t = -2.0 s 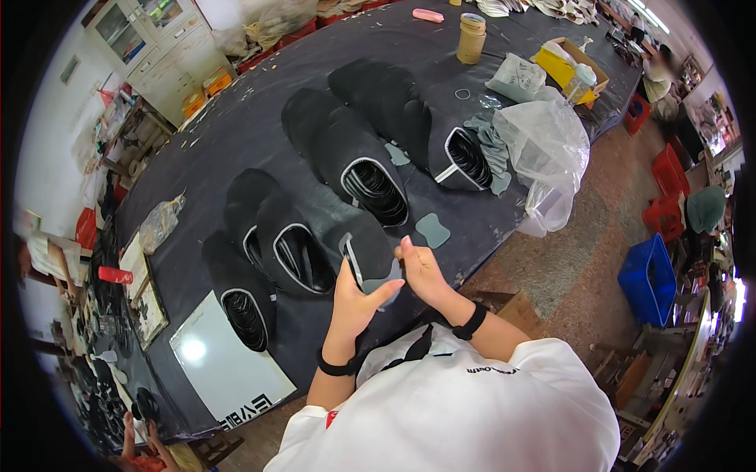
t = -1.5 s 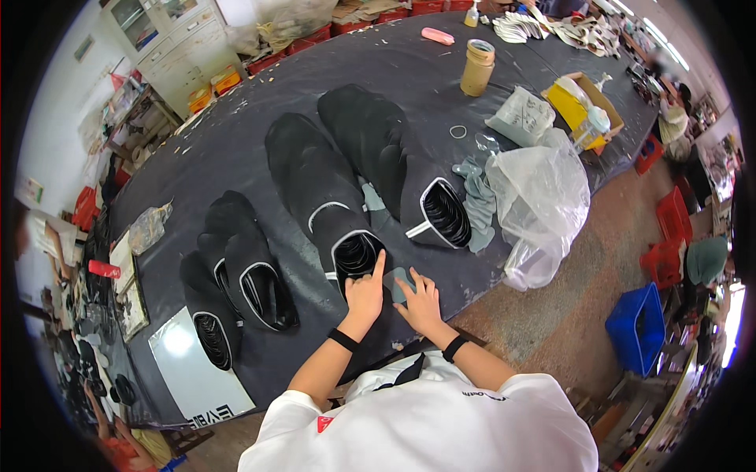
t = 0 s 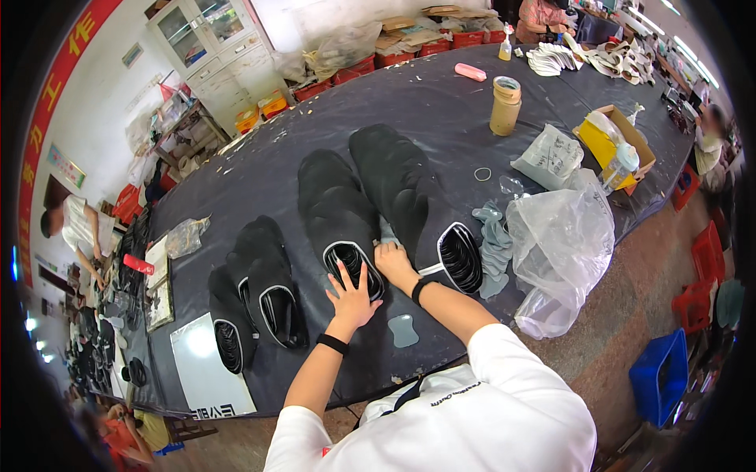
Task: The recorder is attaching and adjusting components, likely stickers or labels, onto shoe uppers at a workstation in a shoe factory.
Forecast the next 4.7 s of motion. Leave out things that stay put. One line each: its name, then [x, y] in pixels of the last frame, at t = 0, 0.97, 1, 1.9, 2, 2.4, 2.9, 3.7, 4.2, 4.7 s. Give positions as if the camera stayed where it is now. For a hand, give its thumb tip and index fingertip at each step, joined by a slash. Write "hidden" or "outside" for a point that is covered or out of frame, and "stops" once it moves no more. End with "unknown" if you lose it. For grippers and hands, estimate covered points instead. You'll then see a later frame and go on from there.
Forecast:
black shoe upper with grey trim: [273, 287] [273, 287] [273, 287] [273, 287] [273, 287] [273, 287] [273, 287] [270, 296] [260, 321] [261, 318]
grey adhesive heel patch: [387, 237] [383, 323] [382, 324] [371, 331] [357, 323] [322, 331] [327, 339] [302, 343] [233, 350] [240, 353]
clear backing film: hidden hidden hidden [387, 312] [394, 294] [484, 317] [534, 317] hidden hidden hidden
left hand: [379, 301]/[363, 263] [385, 321]/[390, 320] [384, 323]/[390, 320] [365, 338]/[368, 335] [350, 338]/[352, 336] [309, 343]/[313, 340] [315, 346]/[319, 343] [289, 337]/[286, 339] [217, 332]/[252, 328] [237, 340]/[259, 334]
right hand: [381, 257]/[384, 248] [400, 327]/[400, 310] [398, 328]/[396, 314] [398, 311]/[391, 313] [413, 300]/[405, 300] [500, 310]/[499, 306] [539, 318]/[545, 316] [317, 338]/[321, 335] [253, 346]/[262, 334] [260, 349]/[272, 336]

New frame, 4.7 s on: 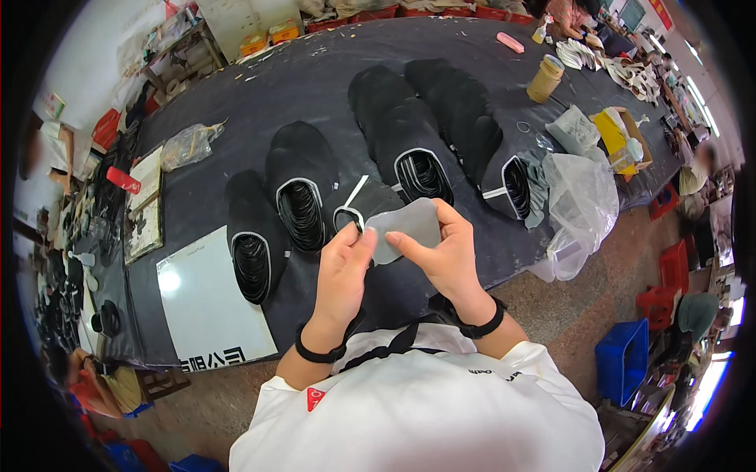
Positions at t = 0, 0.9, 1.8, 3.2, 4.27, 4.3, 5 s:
black shoe upper with grey trim: [369, 205] [455, 206] [518, 259] [516, 267] [479, 235] [482, 235] [503, 225]
grey adhesive heel patch: [403, 229] [460, 213] [509, 209] [511, 231] [470, 210] [475, 211] [505, 241]
clear backing film: hidden hidden hidden [517, 233] [560, 261] [558, 262] hidden
left hand: [356, 226]/[382, 220] [443, 216]/[451, 206] [502, 235]/[499, 235] [511, 246]/[509, 245] [445, 213]/[461, 204] [452, 213]/[467, 204] [498, 243]/[492, 226]
right hand: [392, 236]/[404, 220] [489, 210]/[486, 187] [526, 237]/[526, 219] [528, 234]/[528, 228] [553, 261]/[553, 261] [553, 261]/[554, 261] [523, 227]/[516, 215]

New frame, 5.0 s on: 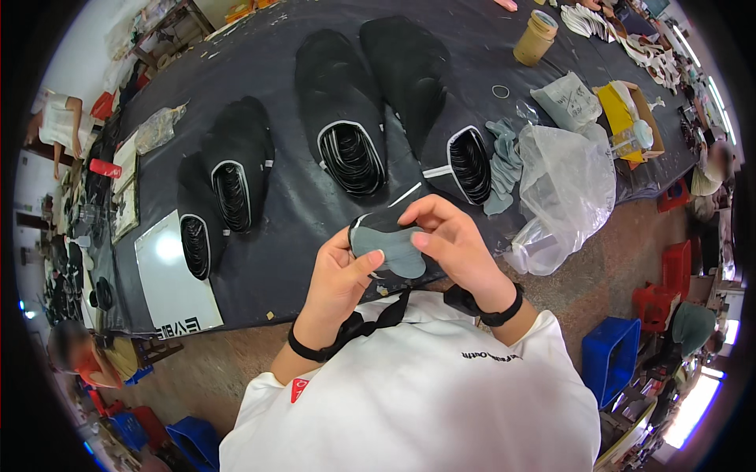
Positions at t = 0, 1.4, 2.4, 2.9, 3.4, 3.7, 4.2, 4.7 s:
black shoe upper with grey trim: [387, 229] [227, 265] [280, 266] [318, 155] [351, 129] [345, 123] stops
grey adhesive heel patch: [390, 249] [236, 265] [292, 283] [348, 215] hidden hidden hidden hidden
grey adhesive heel patch: [401, 231] [401, 231] [401, 231] [397, 232] [394, 233] [386, 220] [372, 221] [330, 254]
left hand: [376, 252]/[382, 226] [226, 276]/[233, 247] [263, 252]/[299, 257] [358, 233]/[348, 181] [371, 196]/[385, 172] [357, 194]/[352, 161] [375, 227]/[372, 223] [329, 251]/[338, 251]
right hand: [416, 233]/[411, 215] [263, 251]/[267, 251] [304, 236]/[301, 278] [382, 240]/[382, 235] [407, 254]/[398, 229] [395, 242]/[391, 224] [382, 235]/[383, 216] [345, 254]/[345, 249]

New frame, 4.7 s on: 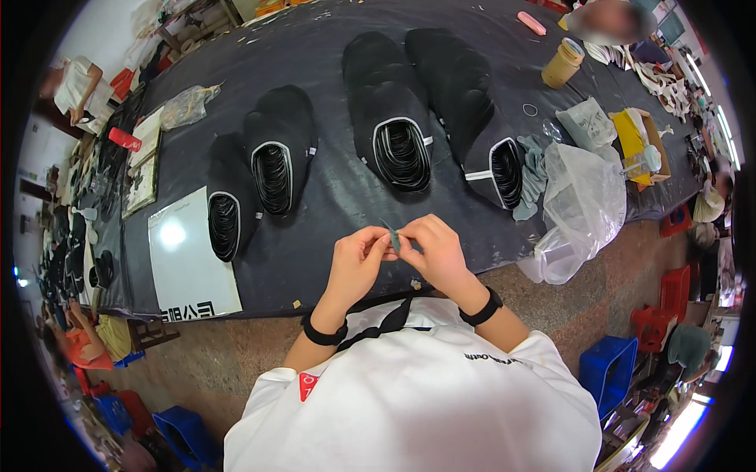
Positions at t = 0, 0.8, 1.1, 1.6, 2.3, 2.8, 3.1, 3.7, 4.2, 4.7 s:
black shoe upper with grey trim: [279, 142] [279, 142] [279, 142] [279, 142] [279, 142] [279, 142] [277, 148] [309, 196] [315, 193] [350, 172]
grey adhesive heel patch: [392, 237] [403, 211] [410, 215] [394, 246] [397, 256] [393, 239] [392, 240] [315, 216] [337, 223] [368, 206]
left hand: [387, 236]/[394, 237] [373, 219]/[369, 205] [361, 214]/[369, 213] [370, 207]/[362, 197] [386, 228]/[382, 230] [311, 230]/[288, 213] [291, 224]/[284, 215] [262, 209]/[289, 204] [283, 213]/[312, 199] [349, 219]/[346, 192]
right hand: [403, 240]/[405, 234] [417, 214]/[415, 213] [426, 213]/[419, 207] [424, 236]/[414, 233] [439, 216]/[435, 220] [407, 238]/[410, 236] [397, 245]/[398, 238] [309, 217]/[314, 206] [329, 223]/[336, 218] [360, 210]/[377, 167]

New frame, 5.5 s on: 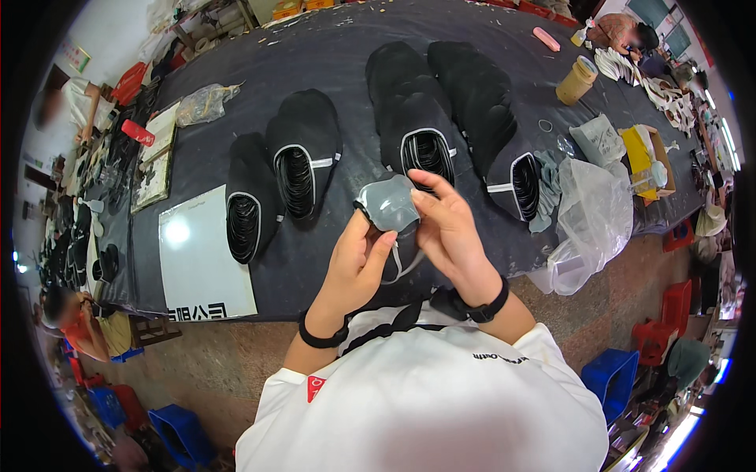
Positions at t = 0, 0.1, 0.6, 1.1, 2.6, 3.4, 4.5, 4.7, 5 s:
black shoe upper with grey trim: [393, 234] [391, 230] [364, 266] [366, 280] [493, 229] [369, 236] [450, 238] [459, 241] [463, 237]
grey adhesive heel patch: [389, 203] [383, 199] [360, 225] [374, 233] [473, 255] [367, 246] [443, 250] [451, 254] [457, 253]
left hand: [390, 228]/[393, 206] [379, 229]/[381, 216] [354, 246]/[354, 242] [368, 253]/[368, 254] [466, 261]/[466, 235] [360, 254]/[364, 227] [446, 241]/[446, 221] [440, 222]/[455, 226] [456, 225]/[462, 223]
right hand: [414, 196]/[412, 174] [424, 201]/[434, 171] [382, 243]/[379, 226] [396, 238]/[398, 233] [497, 244]/[496, 227] [404, 225]/[411, 232] [457, 222]/[442, 226] [467, 222]/[450, 220] [467, 226]/[450, 228]

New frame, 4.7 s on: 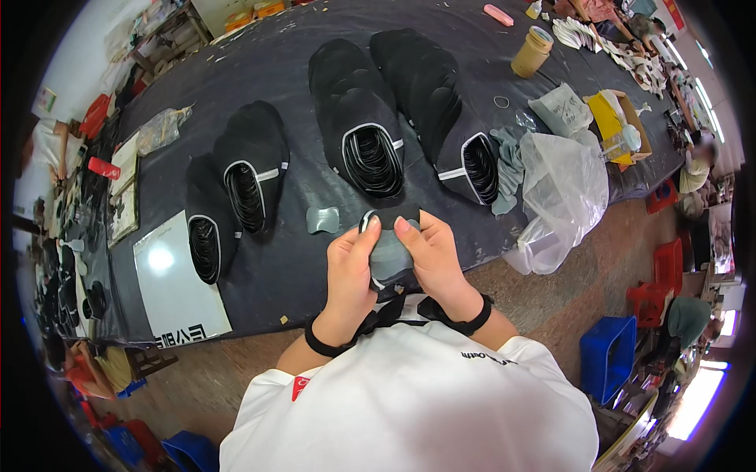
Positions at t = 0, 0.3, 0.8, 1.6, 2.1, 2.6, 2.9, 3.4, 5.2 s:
black shoe upper with grey trim: [390, 242] [392, 237] [370, 258] [333, 210] [366, 140] stops
black shoe upper with grey trim: [250, 159] [250, 159] [250, 159] [250, 159] [250, 159] [250, 159] [250, 159] [250, 159] [311, 175]
grey adhesive heel patch: [389, 255] [393, 254] [371, 271] [360, 242] hidden hidden hidden hidden hidden
grey adhesive heel patch: hidden hidden hidden hidden hidden [360, 241] [360, 241] [347, 236] [315, 200]
left hand: [373, 222]/[391, 224] [385, 225]/[396, 221] [324, 218]/[369, 226] [369, 256]/[355, 215] [382, 197]/[397, 173] [336, 231]/[306, 205] [330, 233]/[300, 219] [351, 251]/[349, 251] [265, 190]/[285, 192]
right hand: [398, 219]/[382, 219] [399, 224]/[385, 227] [384, 229]/[369, 249] [386, 229]/[371, 240] [409, 259]/[412, 248] [395, 212]/[388, 196] [385, 241]/[383, 235] [358, 260]/[353, 242] [303, 208]/[314, 188]

